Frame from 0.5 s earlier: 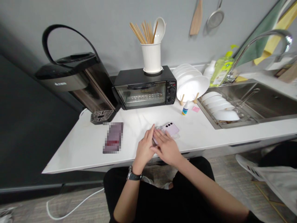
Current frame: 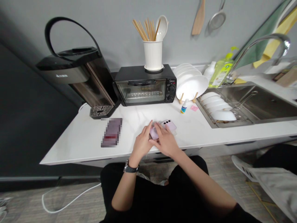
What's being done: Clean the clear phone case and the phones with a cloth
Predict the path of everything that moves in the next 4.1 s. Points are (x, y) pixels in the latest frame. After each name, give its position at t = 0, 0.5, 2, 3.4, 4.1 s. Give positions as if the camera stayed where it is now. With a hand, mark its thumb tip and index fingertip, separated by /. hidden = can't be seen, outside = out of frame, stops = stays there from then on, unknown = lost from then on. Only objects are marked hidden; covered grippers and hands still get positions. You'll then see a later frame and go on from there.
thin white cloth: (157, 128) (166, 126) (170, 128) (155, 138) (167, 133)
right hand: (151, 140)/(155, 125) (156, 139)/(160, 126) (164, 134)/(165, 122) (149, 150)/(148, 135) (165, 138)/(165, 126)

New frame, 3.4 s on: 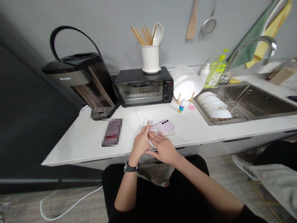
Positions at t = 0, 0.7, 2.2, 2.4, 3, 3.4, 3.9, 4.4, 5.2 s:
thin white cloth: (154, 136) (165, 131) (156, 139) (163, 128) (163, 127) (164, 131) (163, 133) (158, 137) (159, 127)
left hand: (150, 139)/(150, 121) (158, 140)/(151, 120) (152, 138)/(152, 122) (158, 138)/(152, 120) stops
right hand: (148, 148)/(147, 133) (163, 136)/(163, 125) (151, 151)/(149, 137) (160, 135)/(161, 125) (160, 136)/(161, 123) (162, 137)/(160, 126) (164, 139)/(161, 127) (160, 146)/(157, 133) (156, 135)/(159, 123)

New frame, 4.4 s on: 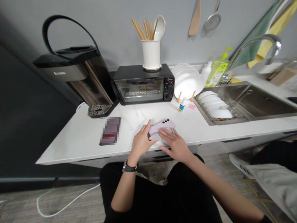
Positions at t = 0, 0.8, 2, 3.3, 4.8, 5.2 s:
thin white cloth: (158, 136) (160, 126) (153, 132) (168, 127) (149, 135) (160, 127)
left hand: (155, 138)/(152, 119) (157, 137)/(151, 119) (154, 137)/(151, 120) (157, 138)/(151, 120) (151, 137)/(151, 130) (152, 134)/(152, 132)
right hand: (160, 146)/(158, 132) (156, 134)/(159, 122) (148, 145)/(149, 129) (167, 134)/(167, 123) (156, 137)/(148, 128) (163, 130)/(158, 120)

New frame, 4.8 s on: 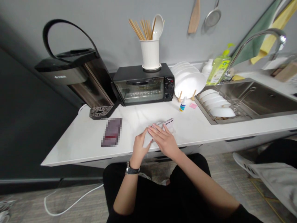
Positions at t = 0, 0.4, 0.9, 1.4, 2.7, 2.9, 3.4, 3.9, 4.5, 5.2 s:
thin white cloth: (149, 136) (160, 128) (164, 126) (165, 126) (150, 135) (158, 129) (152, 132) (149, 135) (151, 135) (153, 134)
right hand: (156, 138)/(149, 129) (163, 131)/(158, 120) (168, 128)/(165, 117) (166, 129)/(165, 117) (150, 142)/(149, 126) (161, 133)/(159, 121) (155, 137)/(153, 124) (152, 140)/(149, 127) (154, 140)/(152, 127) (155, 140)/(152, 126)

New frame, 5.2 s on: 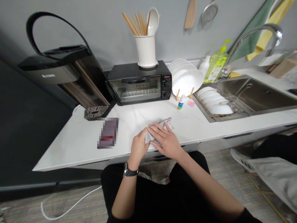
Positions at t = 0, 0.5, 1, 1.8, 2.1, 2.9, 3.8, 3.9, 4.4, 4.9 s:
lilac smartphone: (159, 126) (159, 127) (163, 130) stops
thin white cloth: (150, 134) (145, 133) (150, 142) (163, 136) (165, 135) (150, 147) (170, 133) (169, 134) (169, 133) (163, 134)
left hand: (149, 136)/(151, 132) (149, 137)/(151, 133) (152, 140)/(155, 136) stops
right hand: (153, 140)/(150, 126) (149, 143)/(148, 126) (148, 156)/(149, 137) (158, 151)/(157, 137) (155, 154)/(159, 135) (152, 159)/(149, 144) (166, 140)/(172, 124) (162, 142)/(170, 126) (163, 140)/(171, 124) (160, 142)/(164, 125)

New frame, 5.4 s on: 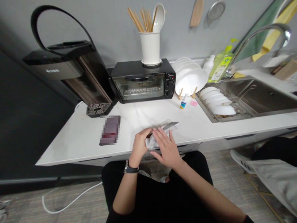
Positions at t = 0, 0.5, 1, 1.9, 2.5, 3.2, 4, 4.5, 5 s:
lilac smartphone: (164, 129) (165, 130) (163, 129) (162, 122) (161, 117) (158, 109) (156, 113) (157, 113) (153, 108)
thin white cloth: (153, 141) (151, 141) (145, 138) (158, 123) (159, 106) (161, 98) (155, 101) (155, 102) (155, 97)
left hand: (154, 137)/(156, 135) (153, 138)/(156, 136) (150, 134)/(152, 133) (158, 124)/(162, 120) (161, 112)/(159, 114) (159, 105)/(157, 110) (159, 105)/(158, 109) (158, 105)/(155, 112) (156, 102)/(153, 108)
right hand: (152, 150)/(154, 131) (147, 154)/(149, 134) (148, 148)/(149, 130) (159, 123)/(151, 119) (161, 103)/(153, 98) (164, 99)/(157, 93) (161, 100)/(155, 93) (160, 99)/(154, 94) (161, 97)/(156, 93)

